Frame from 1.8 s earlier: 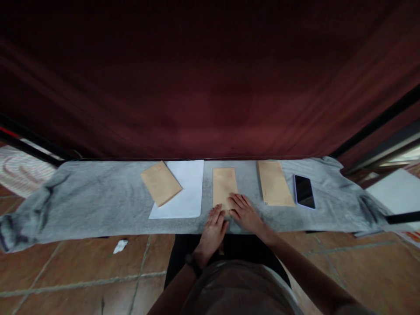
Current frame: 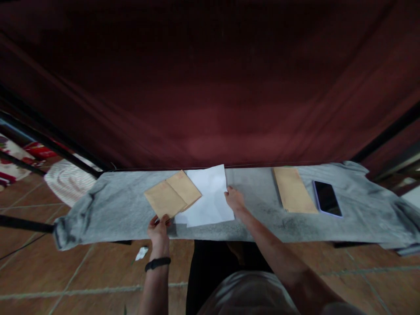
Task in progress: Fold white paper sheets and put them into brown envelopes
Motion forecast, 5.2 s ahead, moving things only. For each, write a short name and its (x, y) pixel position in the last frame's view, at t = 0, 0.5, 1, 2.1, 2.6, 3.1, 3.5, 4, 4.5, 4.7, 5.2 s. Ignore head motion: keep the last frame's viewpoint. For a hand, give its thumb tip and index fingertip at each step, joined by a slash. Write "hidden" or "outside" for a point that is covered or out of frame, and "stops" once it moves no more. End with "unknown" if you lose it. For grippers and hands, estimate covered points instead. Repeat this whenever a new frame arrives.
white paper sheet: (209, 196) (255, 205) (253, 200) (255, 200) (257, 206) (259, 205) (259, 201) (255, 196) stops
left hand: (167, 214)/(161, 216) (174, 216)/(165, 211) (252, 221)/(249, 207) (244, 236)/(245, 218) (239, 238)/(245, 233) (233, 220)/(237, 218) (233, 216)/(233, 221) (231, 207)/(232, 211) (230, 207)/(229, 205) (230, 207)/(227, 202) (256, 207)/(250, 195)
right hand: (228, 193)/(227, 193) (274, 206)/(271, 208) (263, 209)/(261, 200) (268, 231)/(265, 215) (286, 237)/(269, 228) (283, 227)/(276, 222) (279, 213)/(275, 214) (272, 206)/(274, 197) (267, 207)/(266, 194) (251, 209)/(248, 198) (252, 211)/(247, 198)

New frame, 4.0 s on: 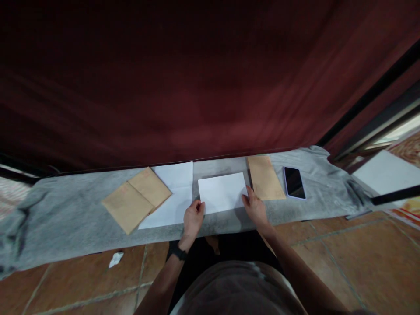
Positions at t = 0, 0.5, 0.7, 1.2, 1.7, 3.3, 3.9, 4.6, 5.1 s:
left hand: (203, 204)/(204, 208) (202, 204)/(202, 201) (202, 204)/(200, 198) (229, 200)/(223, 189) (218, 204)/(212, 191) (227, 218)/(226, 204) (226, 220)/(224, 208) (226, 221)/(225, 207) (210, 204)/(206, 194)
right hand: (244, 197)/(246, 188) (240, 199)/(238, 187) (223, 203)/(221, 192) (225, 205)/(220, 192) (224, 194)/(226, 183) unknown

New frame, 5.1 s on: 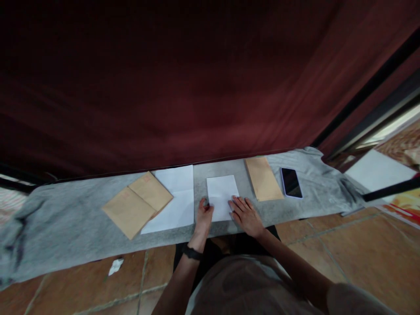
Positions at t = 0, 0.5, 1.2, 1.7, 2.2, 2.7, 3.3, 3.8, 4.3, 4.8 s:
white paper sheet: (223, 198) (222, 199) (223, 200) (222, 202) (225, 204) (225, 207) (224, 206) (224, 200) (222, 198) (222, 197)
left hand: (212, 206)/(207, 197) (218, 208)/(216, 198) (219, 209)/(214, 196) (213, 224)/(219, 214) (211, 229)/(222, 218) (210, 231)/(218, 222) (207, 226)/(216, 217) (210, 213)/(213, 215) (209, 205)/(209, 206) (208, 202)/(208, 203)
right hand: (232, 215)/(229, 203) (235, 221)/(227, 212) (236, 221)/(228, 212) (239, 220)/(229, 215) (244, 221)/(234, 214) (247, 222)/(236, 219) (244, 215)/(235, 212) (240, 208)/(237, 208) (237, 199)/(239, 187) (236, 197)/(236, 188)

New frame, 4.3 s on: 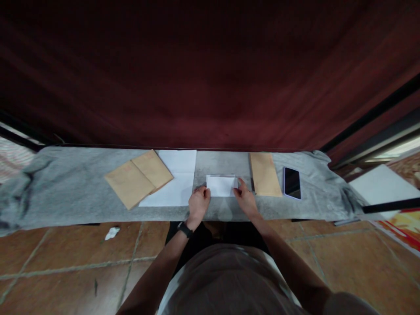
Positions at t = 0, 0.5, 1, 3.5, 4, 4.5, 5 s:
left hand: (207, 191)/(207, 192) (207, 188)/(206, 189) (207, 186)/(205, 187) (209, 189)/(204, 179) (199, 179)/(206, 185) (204, 190)/(206, 192) (221, 191)/(217, 182)
right hand: (235, 190)/(239, 179) (234, 188)/(236, 179) (232, 185)/(233, 177) (226, 187)/(228, 176) (231, 182)/(228, 180) (228, 187)/(229, 175) (223, 198)/(220, 186)

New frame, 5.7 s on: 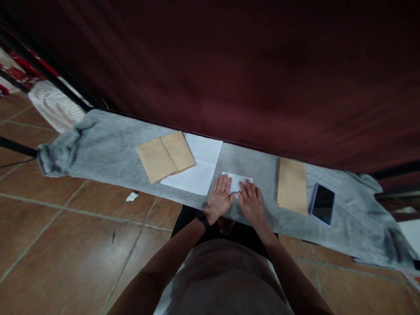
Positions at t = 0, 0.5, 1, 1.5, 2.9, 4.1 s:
white paper sheet: (236, 185) (236, 184) (237, 187) (238, 185) (236, 185) (243, 171)
left hand: (235, 194)/(231, 179) (233, 194)/(232, 179) (234, 193)/(230, 179) (244, 191)/(242, 178) (241, 197)/(241, 185) (229, 179)/(232, 170)
right hand: (241, 195)/(241, 184) (235, 189)/(236, 179) (246, 191)/(251, 179) (247, 192)/(251, 180) (244, 206)/(247, 192) (257, 177)/(250, 175)

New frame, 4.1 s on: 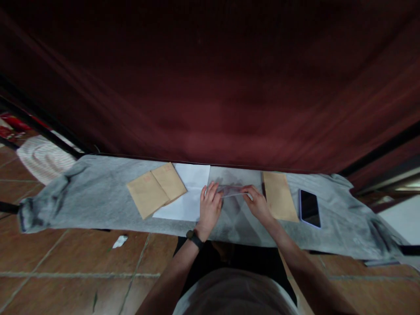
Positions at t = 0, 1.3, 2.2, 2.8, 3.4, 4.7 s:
white paper sheet: (232, 191) (231, 215) stops
left hand: (219, 200)/(221, 191) (229, 222)/(224, 207) (229, 221)/(225, 206) (230, 225)/(227, 210) (228, 229)/(226, 213) (226, 228)/(233, 217)
right hand: (244, 194)/(239, 193) (237, 219)/(236, 207) (242, 219)/(242, 206) (239, 222)/(240, 209) (241, 223)/(243, 209) (238, 230)/(236, 216)

